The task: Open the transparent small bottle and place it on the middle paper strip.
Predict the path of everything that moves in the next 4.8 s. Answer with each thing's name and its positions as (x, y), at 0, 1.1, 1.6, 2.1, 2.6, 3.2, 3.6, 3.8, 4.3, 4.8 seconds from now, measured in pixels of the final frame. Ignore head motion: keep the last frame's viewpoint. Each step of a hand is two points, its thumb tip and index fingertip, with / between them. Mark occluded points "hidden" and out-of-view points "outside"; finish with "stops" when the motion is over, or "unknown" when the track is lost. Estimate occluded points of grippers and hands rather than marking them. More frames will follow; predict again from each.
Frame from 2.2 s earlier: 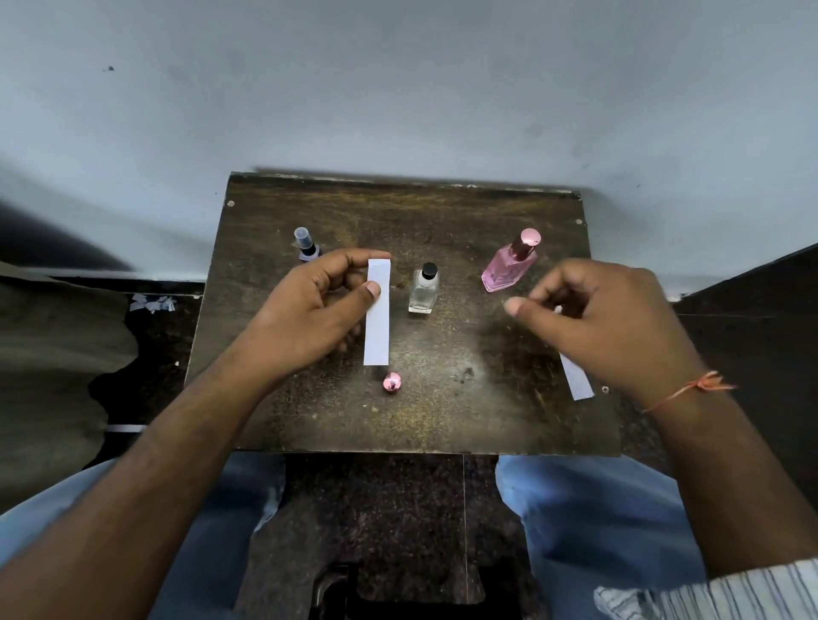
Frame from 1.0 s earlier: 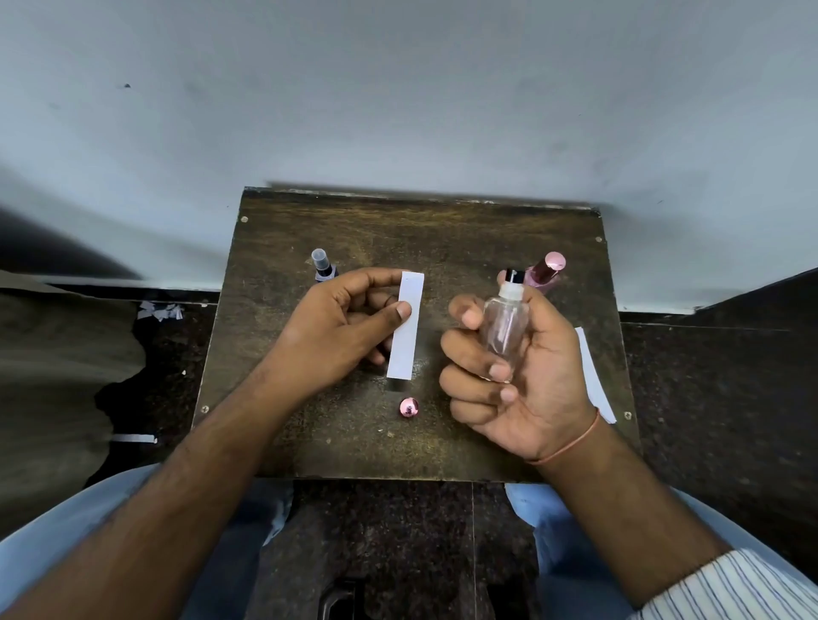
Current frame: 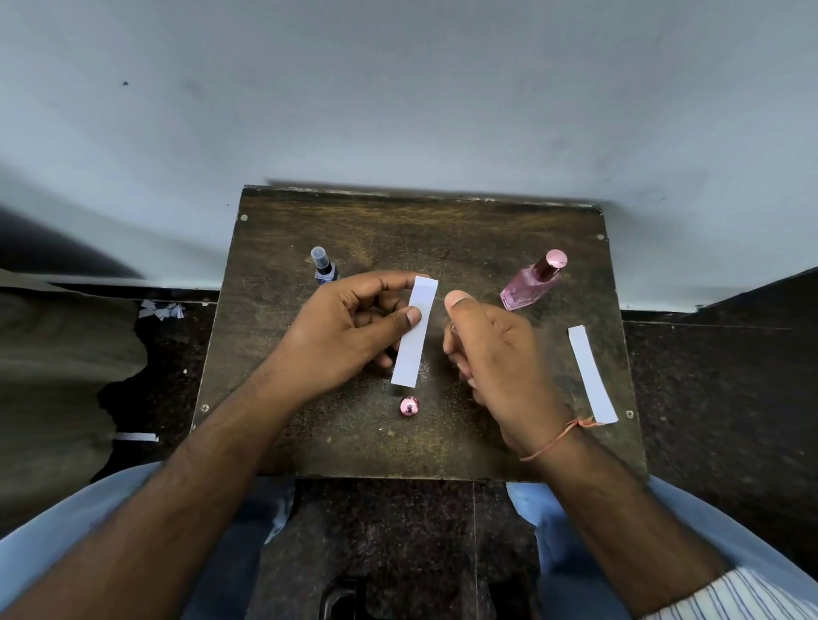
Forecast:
left hand: (407, 316)/(418, 284) (409, 319)/(419, 284) (409, 318)/(418, 283) (410, 318)/(419, 285) (407, 313)/(414, 285) (404, 338)/(413, 309) (416, 351)/(427, 305) (420, 346)/(425, 307) (427, 349)/(426, 309) (428, 344)/(424, 310)
right hand: (454, 291)/(448, 354) (459, 282)/(459, 351) (465, 280)/(458, 347) (456, 287)/(448, 343) (424, 328)/(436, 343) (432, 328)/(447, 348) (429, 329)/(441, 343) (427, 331)/(437, 342) (425, 329)/(445, 328) (427, 327)/(446, 327)

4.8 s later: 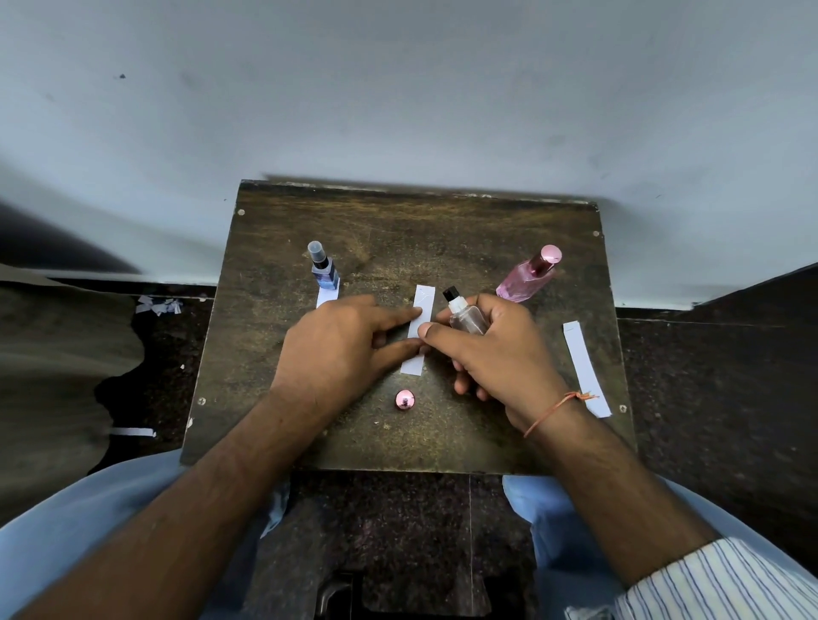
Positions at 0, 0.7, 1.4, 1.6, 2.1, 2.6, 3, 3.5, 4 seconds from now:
small clear glass bottle: (467, 314) (457, 310) (446, 321) (444, 320) (433, 306) (429, 277) stops
shiny pink cap: (405, 399) (405, 399) (398, 277) (409, 288) (406, 276) (429, 249) (433, 258) stops
left hand: (424, 338)/(420, 304) (403, 426)/(419, 387) (400, 290)/(399, 269) (405, 310)/(409, 288) (409, 315)/(414, 261) (394, 353)/(415, 308) (401, 353)/(415, 303) (404, 354)/(419, 301) (408, 355)/(418, 304)
right hand: (423, 322)/(442, 322) (452, 313)/(451, 313) (434, 330)/(430, 299) (432, 329)/(430, 290) (427, 318)/(429, 278) (428, 291)/(442, 254) (427, 294)/(442, 261) (430, 296)/(439, 258) (435, 310)/(451, 250)

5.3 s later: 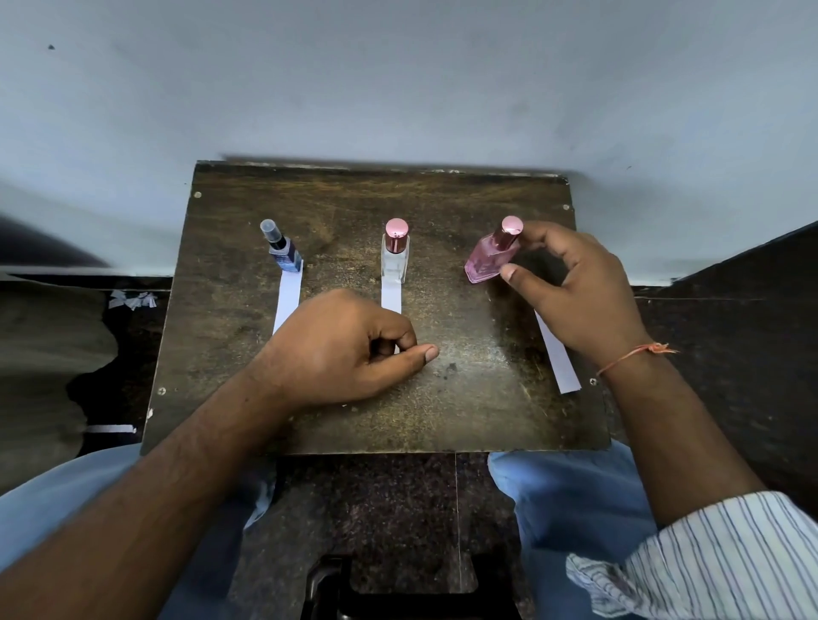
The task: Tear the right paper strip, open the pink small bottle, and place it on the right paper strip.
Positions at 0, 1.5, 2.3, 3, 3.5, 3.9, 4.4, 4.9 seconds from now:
white paper strip: (557, 352) (557, 352) (578, 372) (436, 348) (411, 347) (407, 352) (425, 372) (429, 386)
white paper strip: hidden hidden hidden hidden (393, 371) (389, 375) (390, 353) (386, 352)
left hand: (433, 345)/(407, 361) (443, 349)/(414, 364) (451, 373)/(430, 376) (432, 363)/(438, 368) (405, 373)/(397, 366) (400, 378)/(395, 372) (392, 366)/(385, 365) (387, 352)/(386, 351)
right hand: (504, 266)/(501, 225) (533, 325)/(570, 231) (565, 351)/(545, 321) (437, 324)/(433, 297) (424, 346)/(416, 300) (416, 349)/(406, 291) (439, 340)/(411, 276) (421, 354)/(403, 289)

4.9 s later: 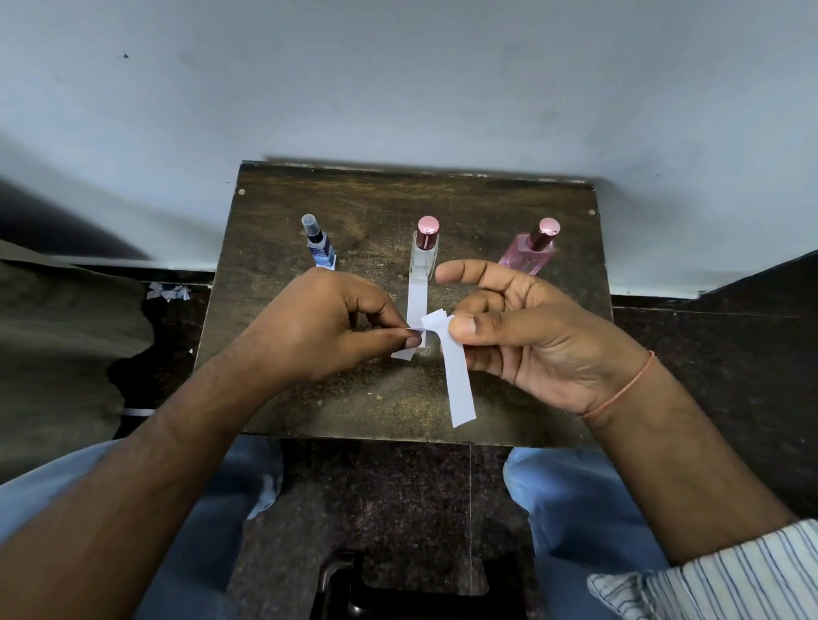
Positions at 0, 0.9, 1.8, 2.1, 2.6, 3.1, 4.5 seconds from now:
small pink glass bottle: (524, 256) (524, 256) (524, 256) (524, 256) (524, 256) (524, 256) (538, 304)
shiny pink cap: (544, 233) (544, 233) (544, 233) (544, 232) (574, 201) (581, 247) (578, 245)
white paper strip: (456, 369) (573, 356) (587, 351) stops
white paper strip: (414, 339) (452, 326) (456, 326) (448, 324) (439, 324) (435, 334) (433, 317)
left hand: (416, 339)/(413, 339) (454, 346)/(441, 351) (457, 350)/(436, 350) (450, 344)/(432, 345) (437, 346)/(420, 346) (440, 337)/(429, 327) (437, 333)/(448, 255)
right hand: (450, 340)/(433, 280) (578, 352)/(576, 332) (550, 263)/(566, 221) (540, 249)/(543, 228) (569, 219)/(572, 201) (572, 254)/(580, 242) (532, 220)/(510, 307)

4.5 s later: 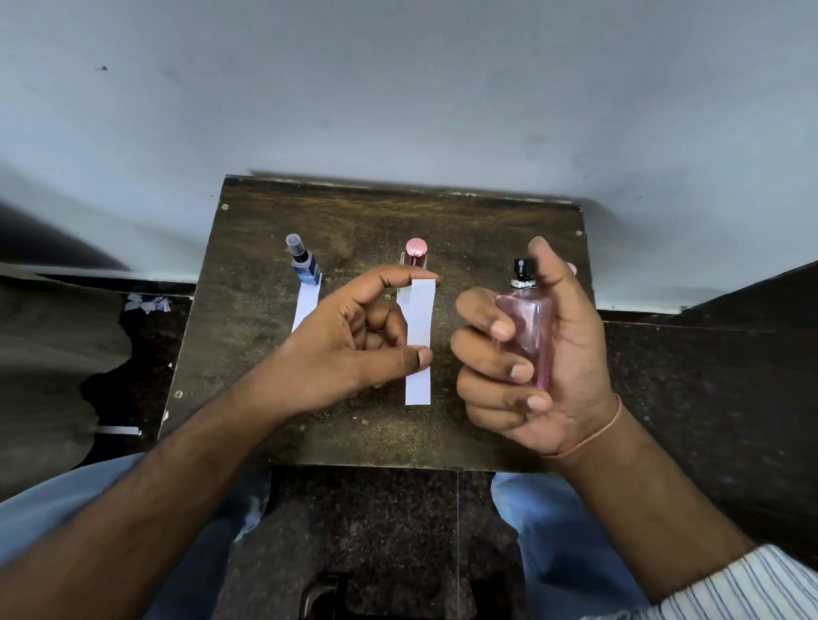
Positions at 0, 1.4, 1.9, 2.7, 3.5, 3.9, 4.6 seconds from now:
small pink glass bottle: (525, 332) (473, 346) (479, 340) (528, 304) stops
white paper strip: (419, 341) (419, 344) (421, 346) (488, 335) (503, 328) stops
left hand: (423, 358)/(435, 278) (424, 360)/(432, 288) (428, 361)/(436, 290) (436, 374)/(438, 309) (431, 370)/(438, 311) stops
right hand: (519, 247)/(497, 335) (465, 279)/(486, 349) (455, 274)/(490, 342) (484, 323)/(503, 332) (496, 308)/(510, 291) (496, 316)/(521, 278) (504, 320)/(508, 297)

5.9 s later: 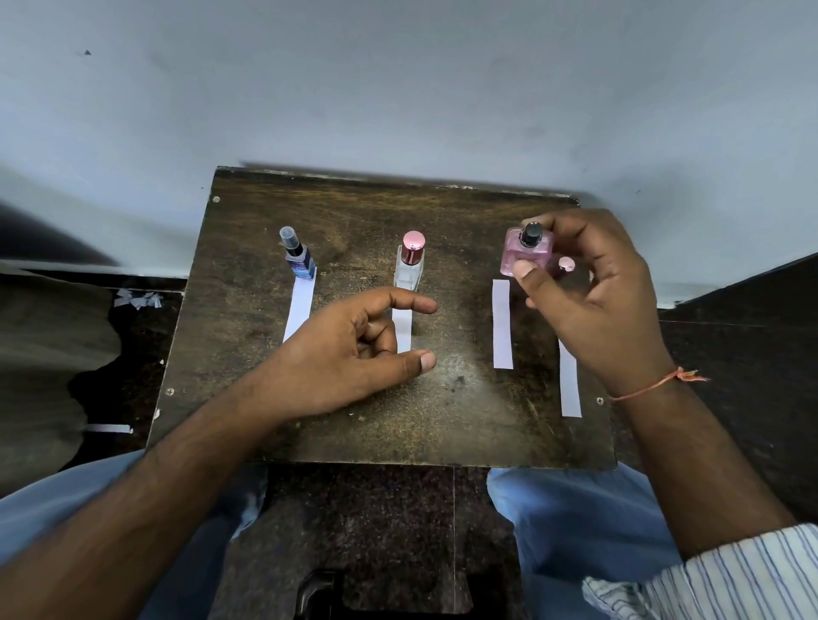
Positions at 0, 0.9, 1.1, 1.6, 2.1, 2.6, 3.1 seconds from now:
small pink glass bottle: (527, 252) (514, 270) stops
shiny pink cap: (564, 267) (564, 267) (564, 267) (566, 265) (565, 224) (542, 246) (538, 248)
right hand: (523, 263)/(535, 231) (521, 280)/(525, 244) (529, 290)/(537, 226) (562, 272)/(566, 238) (580, 231)/(588, 210) (543, 254)/(548, 235) (542, 282)/(565, 216)

